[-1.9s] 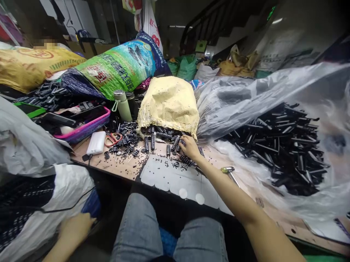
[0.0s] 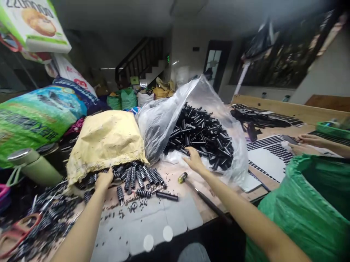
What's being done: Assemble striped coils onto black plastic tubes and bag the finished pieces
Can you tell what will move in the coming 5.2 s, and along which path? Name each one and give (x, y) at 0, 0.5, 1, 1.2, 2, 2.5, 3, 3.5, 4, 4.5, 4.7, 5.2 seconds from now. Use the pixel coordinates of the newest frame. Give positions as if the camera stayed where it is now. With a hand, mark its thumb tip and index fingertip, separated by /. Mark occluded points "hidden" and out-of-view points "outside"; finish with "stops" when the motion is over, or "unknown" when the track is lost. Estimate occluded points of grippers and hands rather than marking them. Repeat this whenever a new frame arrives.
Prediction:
small hammer with yellow-tipped head and black grip: (203, 198) (203, 198) (203, 198) (203, 198) (203, 198) (203, 198) (203, 198) (203, 198) (203, 198) (203, 198) (201, 197) (187, 230)
black-and-white striped coil: hidden (115, 184) (122, 206) (126, 219) (121, 233) (116, 220) (138, 223) (136, 233) (144, 242) (154, 220) stops
black plastic tube piece: hidden hidden hidden hidden (139, 235) (126, 225) (142, 222) (142, 241) (149, 239) (157, 218) stops
left hand: (113, 166)/(104, 170) (121, 174)/(112, 172) unknown
right hand: (185, 156)/(187, 149) (187, 129)/(194, 126) (163, 148)/(165, 149) (166, 155)/(165, 156) outside/(136, 206) (161, 220)/(162, 219) (139, 204)/(137, 213) outside/(139, 209) outside/(144, 209) (163, 230)/(163, 200) (192, 197)/(196, 194) (183, 232)/(188, 246)

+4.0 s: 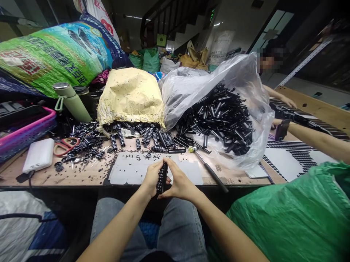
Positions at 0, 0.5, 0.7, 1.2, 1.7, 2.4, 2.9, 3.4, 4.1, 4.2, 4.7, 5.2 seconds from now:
small hammer with yellow-tipped head and black grip: (208, 168) (208, 168) (208, 168) (192, 185) (185, 177) (208, 169) hidden hidden (212, 172) stops
black-and-white striped coil: (161, 179) (166, 170) (165, 171) (166, 170) (162, 165) hidden hidden hidden hidden hidden hidden hidden
black plastic tube piece: (165, 178) (168, 170) (168, 170) (168, 169) (163, 164) hidden hidden hidden hidden hidden hidden hidden
black-and-white striped coil: hidden hidden hidden hidden hidden hidden hidden (144, 136) (158, 162) (161, 164) (165, 172) (168, 168)
black plastic tube piece: hidden hidden hidden hidden hidden hidden hidden (167, 139) (169, 167) (167, 168) (169, 171) (170, 168)
left hand: (165, 161)/(167, 164) (166, 173)/(172, 165) (162, 173)/(170, 168) (167, 175)/(171, 165) (164, 165)/(168, 158) (135, 148)/(142, 140) (136, 146)/(138, 149) (147, 135)/(147, 127) (160, 149)/(164, 147) (163, 151)/(166, 151) (169, 159)/(172, 157) (165, 171)/(172, 165)
right hand: (159, 200)/(163, 158) (171, 179)/(176, 159) (202, 165)/(205, 165) (192, 183)/(192, 193) (183, 178)/(183, 188) (203, 168)/(206, 167) (166, 146)/(156, 134) (169, 149)/(167, 129) (166, 183)/(172, 150) (166, 183)/(170, 150) (165, 184)/(170, 155) (207, 173)/(211, 173)

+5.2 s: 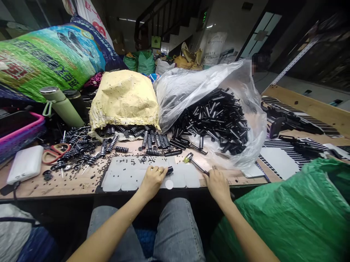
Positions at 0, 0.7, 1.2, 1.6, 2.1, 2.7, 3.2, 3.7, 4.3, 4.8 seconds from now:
small hammer with yellow-tipped head and black grip: (208, 175) (170, 195) (213, 176) (214, 179) stops
black-and-white striped coil: (164, 172) (162, 180) (99, 175) (87, 168) stops
black plastic tube piece: (166, 172) (164, 180) (101, 176) (88, 170) stops
black-and-white striped coil: hidden hidden hidden hidden hidden (152, 151) (152, 161) (145, 159) (153, 173) (158, 179)
black plastic tube piece: hidden hidden hidden hidden hidden hidden hidden (166, 143) (166, 165) (162, 178)
left hand: (161, 175)/(168, 169) (175, 185)/(173, 169) (114, 170)/(115, 161) (150, 152)/(154, 152) (149, 152)/(153, 152) (156, 150)/(156, 145) (151, 149)/(154, 148) (153, 157)/(152, 151) (158, 159)/(161, 158) (162, 162)/(164, 166)
right hand: (204, 175)/(208, 175) (175, 194)/(175, 200) (212, 176)/(215, 180) (188, 161)/(189, 160) (169, 151)/(168, 151) (168, 146)/(170, 148) (164, 162)/(163, 161) (163, 144)/(161, 144) (162, 183)/(166, 147) (158, 197)/(162, 159)

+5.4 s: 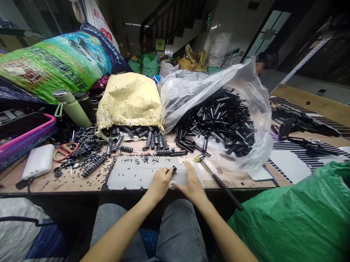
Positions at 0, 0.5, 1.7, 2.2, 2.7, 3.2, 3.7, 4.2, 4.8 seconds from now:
small hammer with yellow-tipped head and black grip: (218, 180) (197, 188) (198, 179) (203, 176) (203, 175) (206, 177) (211, 179) stops
black-and-white striped coil: (94, 165) (94, 165) (78, 173) outside hidden hidden hidden hidden hidden
black plastic tube piece: (95, 167) (95, 167) (78, 174) outside hidden hidden hidden hidden hidden
black-and-white striped coil: (168, 173) (167, 172) (77, 171) outside hidden hidden hidden hidden hidden
black plastic tube piece: (171, 172) (170, 172) (79, 170) outside hidden hidden hidden hidden hidden
black-and-white striped coil: hidden hidden hidden hidden hidden (143, 156) (156, 173) (162, 179) (163, 172)
black plastic tube piece: hidden hidden hidden hidden hidden (180, 139) (168, 165) (177, 170) (174, 173)
left hand: (169, 177)/(174, 169) (165, 174)/(172, 168) (89, 169)/(92, 169) outside (121, 138)/(122, 137) (147, 154)/(145, 148) (166, 162)/(164, 167) (173, 174)/(168, 176) (174, 173)/(172, 176)
right hand: (182, 180)/(188, 164) (197, 185)/(197, 191) (200, 179)/(203, 186) (203, 175)/(206, 180) (203, 169)/(205, 166) (177, 133)/(180, 133) (175, 166)/(166, 162) (178, 182)/(171, 155) (174, 170)/(168, 156)

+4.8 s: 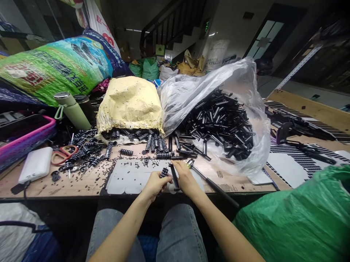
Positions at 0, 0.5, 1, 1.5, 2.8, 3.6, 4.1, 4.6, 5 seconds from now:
small hammer with yellow-tipped head and black grip: (211, 182) (211, 182) (211, 182) (211, 182) (204, 189) (188, 186) (201, 185) (205, 178) (205, 178)
black-and-white striped coil: (163, 175) (160, 179) (159, 180) (163, 184) (167, 176) hidden hidden hidden hidden
black plastic tube piece: (174, 177) (171, 175) (173, 176) (166, 183) (170, 175) hidden hidden hidden hidden
left hand: (174, 177)/(172, 180) (171, 175)/(168, 172) (162, 165)/(167, 164) (167, 167)/(170, 167) (164, 179)/(172, 173) (100, 181)/(108, 164) (101, 150)/(99, 149) (132, 163)/(134, 162) (155, 160)/(155, 160)
right hand: (174, 173)/(169, 159) (174, 177)/(172, 156) (167, 192)/(176, 157) (169, 199)/(168, 164) (202, 186)/(201, 193) (195, 178)/(197, 183) (202, 177)/(203, 177) (189, 146)/(189, 146) (188, 145)/(186, 143)

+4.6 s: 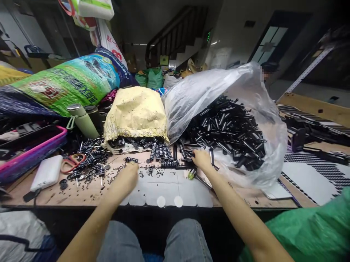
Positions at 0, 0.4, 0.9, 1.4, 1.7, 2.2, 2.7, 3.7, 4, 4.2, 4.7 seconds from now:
small hammer with yellow-tipped head and black grip: (209, 188) (209, 188) (209, 188) (209, 188) (209, 188) (209, 188) (214, 193) (177, 201) (206, 194) (214, 192) (214, 192)
black-and-white striped coil: hidden (155, 172) (159, 183) (162, 181) (160, 192) (163, 195) (168, 188) (159, 185) hidden hidden hidden
black plastic tube piece: hidden (190, 152) (168, 177) (175, 179) (166, 195) (167, 194) (170, 187) (161, 183) hidden hidden hidden
left hand: (137, 173)/(138, 172) (160, 170)/(159, 170) (168, 173)/(165, 177) (166, 180)/(169, 175) (162, 174)/(167, 171) (167, 176)/(171, 178) (163, 191)/(173, 184) (156, 187)/(163, 177) unknown
right hand: (194, 155)/(194, 155) (194, 154)/(192, 151) (176, 175)/(172, 170) (170, 186)/(175, 168) (165, 215)/(169, 172) (164, 213)/(166, 173) (203, 190)/(207, 186) (179, 196)/(180, 205) (204, 190)/(207, 197) (211, 188)/(216, 193) (180, 170)/(179, 167)

